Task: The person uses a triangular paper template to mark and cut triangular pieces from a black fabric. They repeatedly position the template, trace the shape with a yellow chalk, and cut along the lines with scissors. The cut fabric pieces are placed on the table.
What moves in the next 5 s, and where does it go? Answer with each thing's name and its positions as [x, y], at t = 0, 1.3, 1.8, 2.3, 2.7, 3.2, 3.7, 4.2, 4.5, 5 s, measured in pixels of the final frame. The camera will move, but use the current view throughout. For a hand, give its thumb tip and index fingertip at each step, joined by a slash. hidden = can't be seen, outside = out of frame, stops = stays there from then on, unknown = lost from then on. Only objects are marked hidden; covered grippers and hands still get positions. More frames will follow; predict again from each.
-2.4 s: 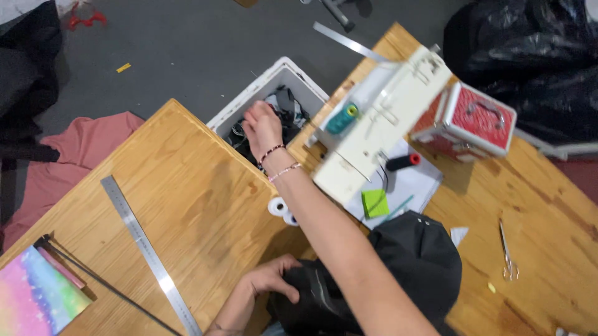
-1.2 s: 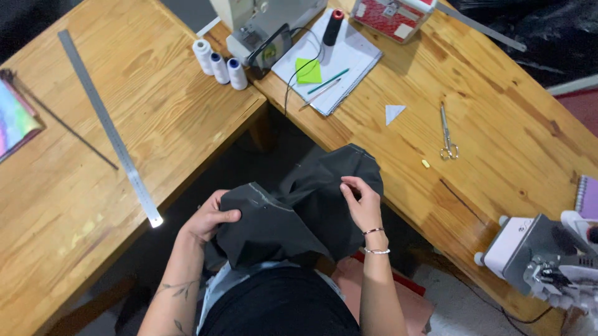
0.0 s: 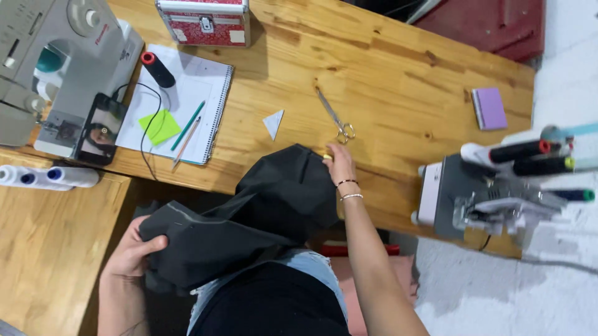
black fabric: [248, 219] [262, 205] [252, 170] stops
yellow chalk: [328, 157] hidden [285, 90] hidden hidden hidden hidden hidden hidden hidden
triangular paper template: [274, 123] [285, 125] [263, 85] [242, 64] [239, 54] [232, 42] hidden hidden hidden hidden
red case with metal trim: [206, 19] [206, 19] [206, 19] outside outside outside outside outside outside outside
left hand: [165, 242]/[170, 224] [211, 181]/[209, 176] [209, 56]/[204, 57] [210, 36]/[208, 44] [205, 32]/[205, 43] [204, 8]/[206, 18] outside/[195, 3] [200, 11]/[200, 21] [199, 3]/[199, 14] [207, 32]/[208, 41]
right hand: [324, 160]/[326, 145] [279, 134]/[287, 125] [265, 87]/[269, 83] [241, 63]/[246, 63] [239, 54]/[248, 57] [230, 42]/[235, 47] [223, 29]/[223, 27] [219, 29]/[219, 11] [220, 24]/[217, 21] [236, 30]/[236, 32]

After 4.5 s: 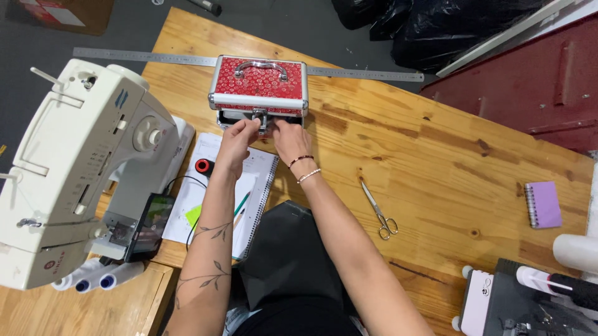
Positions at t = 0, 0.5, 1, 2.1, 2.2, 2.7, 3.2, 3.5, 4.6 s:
black fabric: [285, 250] [285, 250] [285, 250] [285, 250] [285, 250] [285, 250] [303, 270] [331, 282] [338, 298]
red case with metal trim: [260, 91] [261, 97] [262, 98] [261, 99] [262, 99] [267, 111] stops
metal scissors: [378, 213] [378, 213] [378, 213] [378, 213] [378, 213] [375, 204] [405, 233] outside outside
left hand: [260, 120]/[259, 128] [262, 135]/[261, 141] [244, 128]/[207, 124] [266, 136]/[215, 115] [267, 136]/[217, 113] [290, 180]/[277, 174] [331, 267]/[341, 239] [372, 292]/[382, 274] [359, 304]/[371, 282]
right hand: [276, 130]/[272, 123] [294, 144]/[292, 142] [308, 130]/[313, 116] [299, 124]/[304, 123] [300, 124]/[305, 124] [363, 207]/[373, 201] [402, 239]/[406, 241] outside outside

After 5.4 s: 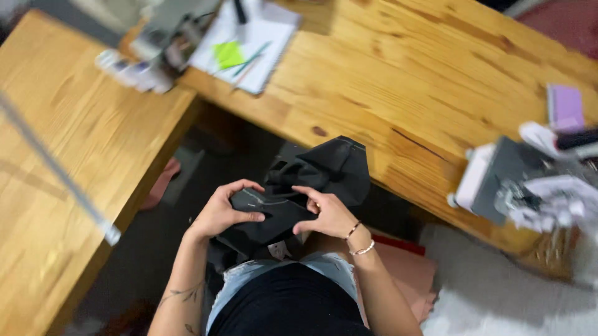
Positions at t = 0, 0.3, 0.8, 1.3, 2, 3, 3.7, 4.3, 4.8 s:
black fabric: [285, 201] [215, 237] [158, 335] outside outside outside outside outside [164, 318]
yellow chalk: hidden [228, 209] hidden hidden [22, 245] stops
steel ruler: [54, 168] [54, 168] [54, 168] [54, 168] [43, 164] [56, 150] [32, 169] [40, 169] [40, 169]
left hand: [264, 222]/[263, 193] [207, 260]/[196, 231] [173, 295]/[156, 274] [180, 294]/[157, 279] [167, 302]/[148, 291] [153, 327]/[134, 310] [149, 323]/[132, 304] [135, 302]/[112, 293] [161, 253]/[172, 259]
right hand: [293, 232]/[295, 189] [243, 181]/[236, 184] [176, 187]/[173, 174] [122, 216]/[117, 207] [128, 215]/[129, 211] [103, 233]/[108, 223] [87, 252]/[71, 237] [103, 281]/[93, 292] [121, 244]/[122, 227]

